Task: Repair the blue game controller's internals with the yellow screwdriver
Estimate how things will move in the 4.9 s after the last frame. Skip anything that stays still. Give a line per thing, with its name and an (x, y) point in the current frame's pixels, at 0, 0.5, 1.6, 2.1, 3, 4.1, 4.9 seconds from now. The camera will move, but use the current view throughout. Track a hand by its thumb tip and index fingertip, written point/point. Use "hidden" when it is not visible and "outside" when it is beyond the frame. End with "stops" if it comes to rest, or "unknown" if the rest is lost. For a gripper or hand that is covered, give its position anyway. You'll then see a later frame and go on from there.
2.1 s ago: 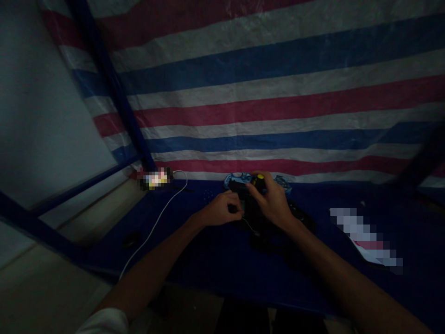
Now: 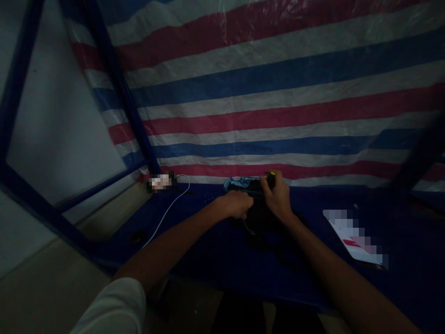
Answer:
yellow and black screwdriver: (268, 185) (269, 185) (267, 185) (261, 186) (249, 191) stops
left hand: (243, 215)/(243, 214) (244, 216)/(244, 214) (242, 216)/(240, 218) (240, 212)/(243, 209) (247, 210)/(251, 207) (242, 213)/(243, 212) (238, 208)/(243, 209)
right hand: (261, 176)/(264, 173) (263, 175)/(266, 175) (263, 175)/(266, 175) (254, 180)/(258, 178) (243, 189)/(248, 170) (243, 188)/(246, 174) (244, 189)/(246, 175)

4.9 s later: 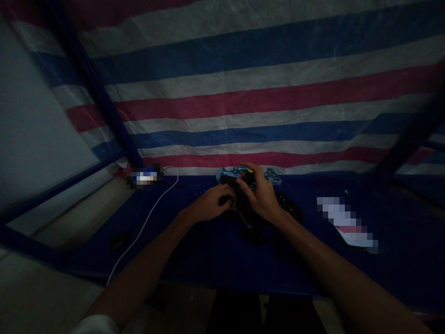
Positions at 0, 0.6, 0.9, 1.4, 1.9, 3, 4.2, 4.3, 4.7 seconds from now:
yellow and black screwdriver: (245, 182) (257, 177) (258, 176) (249, 182) (250, 183) (250, 182) (251, 181) (251, 181) (243, 183)
left hand: (231, 201)/(237, 202) (220, 202)/(229, 206) (221, 203)/(231, 208) stops
right hand: (238, 181)/(241, 165) (252, 173)/(255, 164) (252, 173)/(256, 163) (244, 180)/(246, 169) (244, 180)/(247, 169) (244, 180)/(248, 169) (245, 180)/(248, 169) (245, 180)/(249, 169) (242, 186)/(239, 181)

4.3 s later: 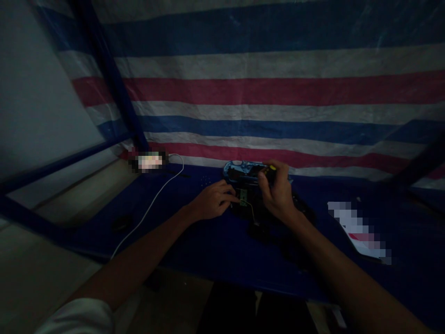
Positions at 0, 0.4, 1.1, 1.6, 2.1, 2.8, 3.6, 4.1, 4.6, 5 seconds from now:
yellow and black screwdriver: (265, 177) (255, 178) (250, 196) (250, 199) (252, 198) (250, 198) hidden hidden (254, 186) (269, 170)
left hand: (230, 199)/(239, 204) (230, 199)/(240, 203) (230, 199)/(239, 203) (229, 199)/(239, 202) (229, 198)/(239, 202) (230, 198)/(238, 203) (230, 199)/(239, 203) (230, 199)/(240, 203) (230, 199)/(241, 203) (231, 198)/(246, 193)
right hand: (259, 175)/(264, 164) (255, 181)/(251, 175) (250, 203)/(248, 199) (251, 206)/(247, 204) (253, 206)/(248, 203) (249, 205)/(247, 200) (250, 200)/(247, 198) (250, 201)/(248, 199) (253, 189)/(254, 188) (262, 160)/(266, 168)

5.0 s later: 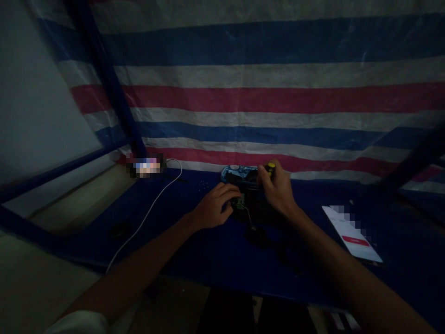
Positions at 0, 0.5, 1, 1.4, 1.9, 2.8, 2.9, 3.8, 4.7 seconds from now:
yellow and black screwdriver: (265, 175) (259, 184) (261, 185) (258, 185) (258, 182) (249, 182) (249, 182) (254, 179) (273, 173)
left hand: (229, 203)/(243, 198) (233, 210)/(245, 213) (234, 209)/(245, 213) (242, 199)/(246, 198) (250, 199)/(250, 199) (254, 200)/(245, 196) (253, 200)/(246, 193) (246, 206)/(244, 199) (247, 204)/(245, 206)
right hand: (258, 166)/(262, 174) (252, 175)/(256, 178) (253, 175)/(257, 178) (250, 176)/(252, 175) (253, 180)/(255, 166) (244, 184)/(249, 166) (244, 184)/(247, 170) (252, 179)/(254, 166) (273, 170)/(276, 159)

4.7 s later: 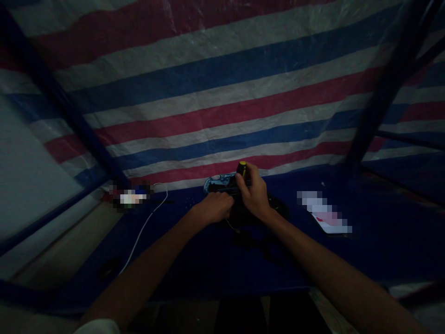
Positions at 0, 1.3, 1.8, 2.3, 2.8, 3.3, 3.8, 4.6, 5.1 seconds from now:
left hand: (228, 210)/(228, 212) (225, 211)/(227, 213) (228, 212)/(230, 210) (228, 214)/(229, 210) (227, 214)/(228, 211) (227, 214)/(228, 212) (225, 210)/(228, 210) (228, 213)/(227, 211) (197, 200)/(198, 198)

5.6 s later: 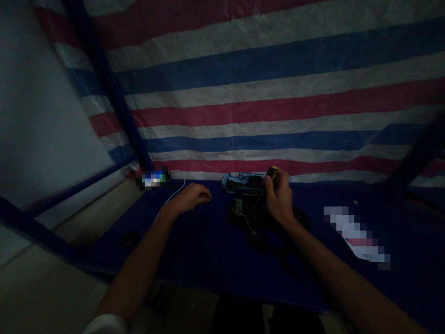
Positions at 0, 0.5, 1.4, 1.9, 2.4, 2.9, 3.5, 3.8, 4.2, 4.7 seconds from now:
yellow and black screwdriver: (269, 179) (270, 179) (270, 178) (270, 178) (271, 178) (265, 179) (249, 189) stops
left hand: (208, 200)/(211, 201) (205, 205)/(208, 206) (203, 208)/(208, 209) (203, 209)/(209, 208) (211, 198)/(214, 197) (235, 218)/(240, 204) (237, 217)/(242, 209) stops
right hand: (267, 177)/(270, 170) (268, 177)/(271, 170) (267, 176)/(271, 169) (267, 177)/(271, 170) (268, 176)/(272, 170) (261, 180)/(269, 168) (246, 192)/(251, 175) stops

